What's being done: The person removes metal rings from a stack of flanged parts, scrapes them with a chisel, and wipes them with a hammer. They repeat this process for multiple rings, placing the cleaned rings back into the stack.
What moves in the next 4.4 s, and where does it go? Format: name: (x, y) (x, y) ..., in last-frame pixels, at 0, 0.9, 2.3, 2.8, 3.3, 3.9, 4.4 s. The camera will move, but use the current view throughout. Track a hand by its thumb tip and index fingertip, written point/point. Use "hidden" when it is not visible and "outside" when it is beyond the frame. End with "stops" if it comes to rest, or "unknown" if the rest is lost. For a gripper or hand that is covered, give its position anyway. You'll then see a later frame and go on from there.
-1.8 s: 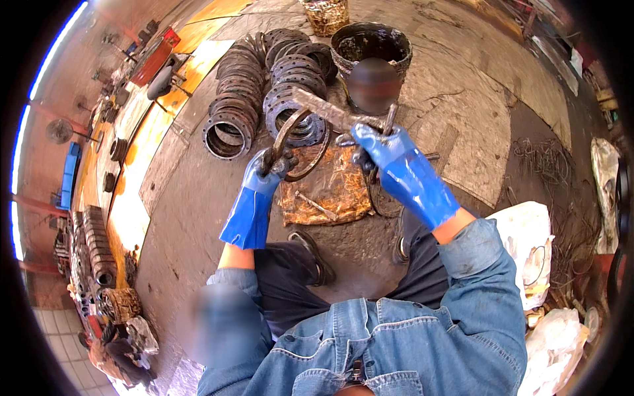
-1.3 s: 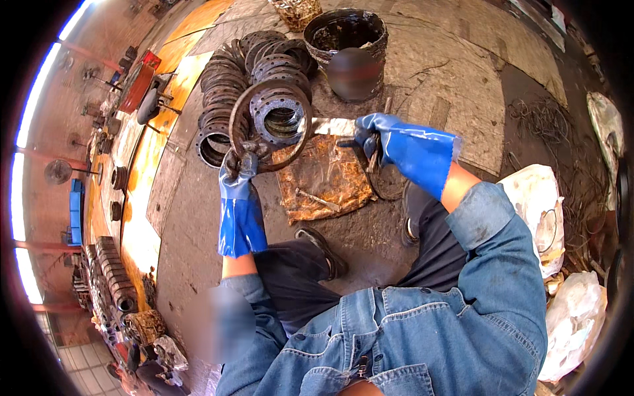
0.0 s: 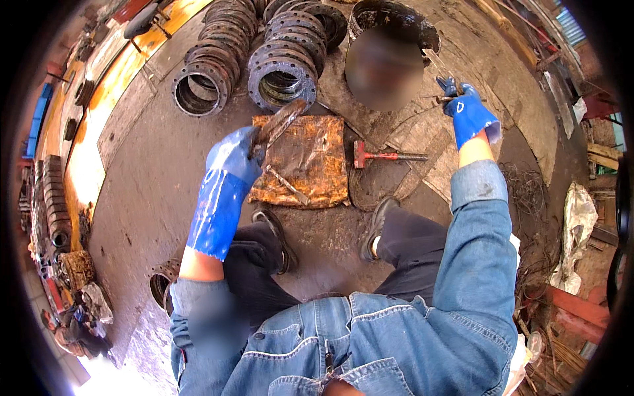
flat steel scraper blade: hidden (387, 68) (367, 140) (345, 152) (314, 138) (398, 47) (388, 87)
thin metal pry rod: (451, 98) hidden (388, 184) (357, 166) (332, 156) hidden hidden
plain dark metal ring: (279, 125) (337, 75) hidden hidden hidden hidden hidden
left hand: (260, 147)/(256, 132) (296, 138)/(287, 117) (247, 127)/(238, 116) (259, 141)/(251, 129) (257, 145)/(253, 133) (267, 138)/(259, 125) (247, 134)/(236, 124)
right hand: (463, 82)/(454, 83) (427, 75)/(400, 86) (388, 147)/(386, 151) (361, 154)/(358, 162) (338, 143)/(338, 148) (412, 74)/(416, 65) (400, 106)/(398, 106)

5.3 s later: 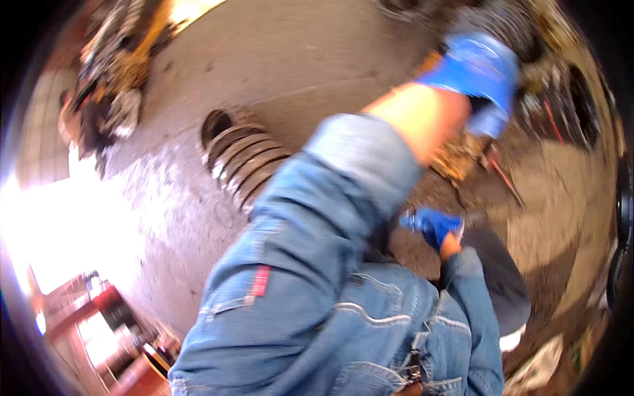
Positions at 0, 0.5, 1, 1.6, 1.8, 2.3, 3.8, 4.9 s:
flat steel scraper blade: (502, 114) (472, 107) stops
steel flange with bolt holes: (483, 50) (483, 50) (483, 50) (483, 50) (483, 50) (483, 50) (482, 59) (468, 78)
round dark stool: hidden (382, 248) (389, 240) (414, 224) stops
left hand: (491, 79)/(484, 58) (455, 53)/(449, 40) (447, 37)/(443, 30) (456, 23)/(446, 12) (473, 40)/(466, 23) (474, 39)/(479, 24) (485, 41)/(492, 34) (457, 59)/(464, 58)
right hand: (438, 199)/(436, 204) (392, 249)/(391, 250) (393, 244)/(392, 246) (429, 165)/(431, 165) (458, 149)/(460, 150) (456, 143)/(460, 144) (500, 64)/(506, 64) (474, 113)/(482, 103)

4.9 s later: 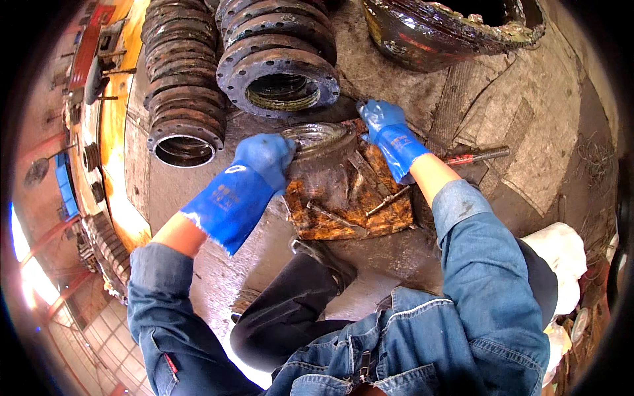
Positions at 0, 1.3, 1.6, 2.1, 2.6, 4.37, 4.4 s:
long steel chisel: (336, 218) (336, 218) (336, 218) (320, 187) (306, 201) (286, 115) (289, 113)
red hammer: (461, 158) (461, 158) (461, 158) (461, 158) (461, 158) (227, 109) (244, 112)
steel flange with bolt holes: (315, 141) (311, 128) (307, 117) (294, 107) stops
left hand: (277, 172)/(280, 157) (273, 149)/(281, 126) (280, 112)/(279, 93) (270, 150)/(261, 142) (305, 179)/(303, 175) (304, 114)/(304, 111) (305, 112)/(306, 108)
right hand: (367, 135)/(365, 109) (371, 98)/(383, 88) (352, 178)/(360, 167) (331, 198)/(334, 194) (319, 213)/(331, 197) (237, 156)/(263, 133) (251, 147)/(276, 127)

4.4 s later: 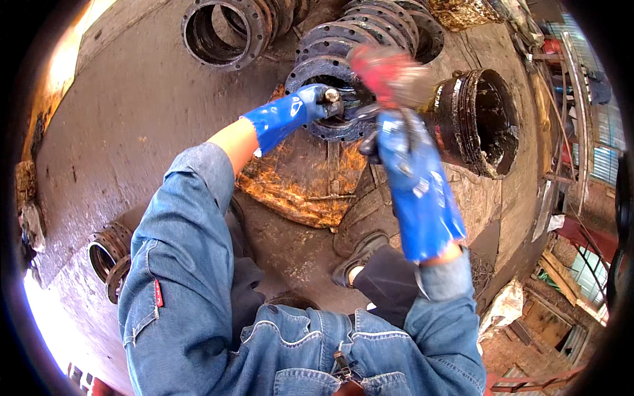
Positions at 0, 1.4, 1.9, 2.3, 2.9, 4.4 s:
long steel chisel: (332, 98) (345, 97) (337, 90) hidden hidden hidden
red hammer: (391, 87) (402, 84) (452, 60) (343, 105) (358, 99) (356, 114)
left hand: (335, 107)/(337, 105) (346, 108)/(343, 102) (344, 98)/(340, 96) (346, 104)/(346, 99) (341, 114)/(345, 101) (345, 120)/(347, 110)
right hand: (387, 109)/(380, 109) (408, 99)/(395, 97) (448, 95)/(429, 93) (376, 100)/(374, 104) (372, 105)/(370, 110) (366, 118)/(369, 123)

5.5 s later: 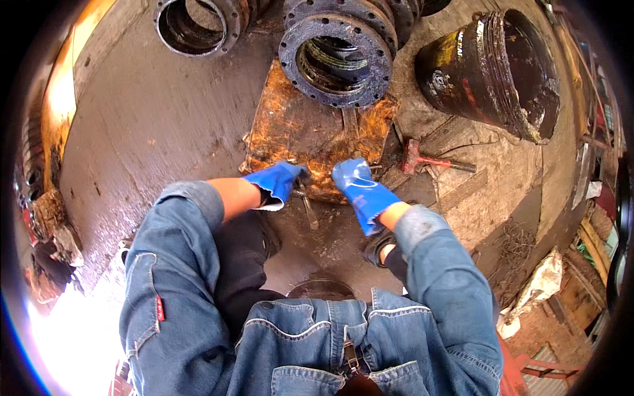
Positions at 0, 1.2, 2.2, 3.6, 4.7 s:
flat steel scraper blade: (350, 123) (332, 163) hidden hidden (353, 54)
thin metal pry rod: hidden (380, 209) (412, 38) (398, 70) (420, 81)
long steel chisel: (307, 205) (317, 186) stops
left hand: (304, 167)/(306, 172) (359, 261)/(348, 239) (228, 135)/(213, 92) (242, 162)/(227, 104) (193, 153)/(180, 106)
right hand: (344, 178)/(346, 175) (378, 219)/(396, 202) (418, 68)/(426, 60) (412, 97)/(428, 93) (381, 97)/(384, 99)

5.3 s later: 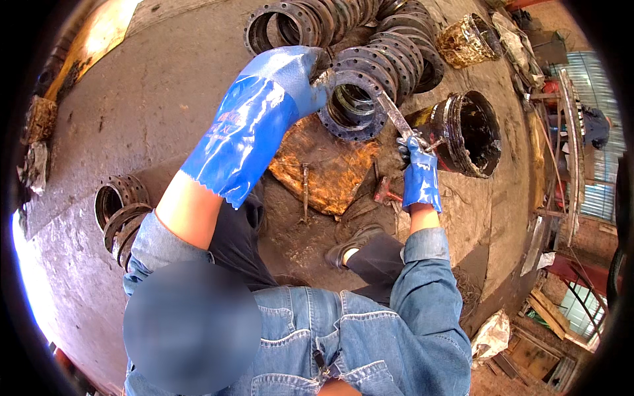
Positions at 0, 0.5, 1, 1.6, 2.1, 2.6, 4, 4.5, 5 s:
flat steel scraper blade: (395, 116) (362, 90) (328, 120) (466, 145) (418, 145) (399, 139) (366, 134) (373, 143) hidden
thin metal pry rod: (433, 146) (397, 88) (356, 102) (472, 168) (437, 161) (419, 140) (381, 129) (390, 146) (361, 167)
steel flange with bolt holes: (353, 105) (353, 105) (353, 105) (353, 105) (353, 105) (363, 108) (335, 112) (328, 121) (324, 149)
left hand: (328, 76)/(315, 59) (329, 73)/(315, 58) (315, 73)/(301, 60) (328, 93)/(319, 78) (341, 119)/(336, 106) (369, 101)/(376, 92) (340, 86)/(338, 90) (334, 86)/(335, 87) (337, 137)/(312, 124)
right hand: (410, 135)/(401, 137) (370, 99)/(377, 94) (340, 116)/(348, 121) (467, 168)/(472, 163) (425, 165)/(427, 161) (408, 145)/(406, 151) (375, 146)/(375, 144) (383, 151)/(383, 156) (370, 201)/(365, 191)

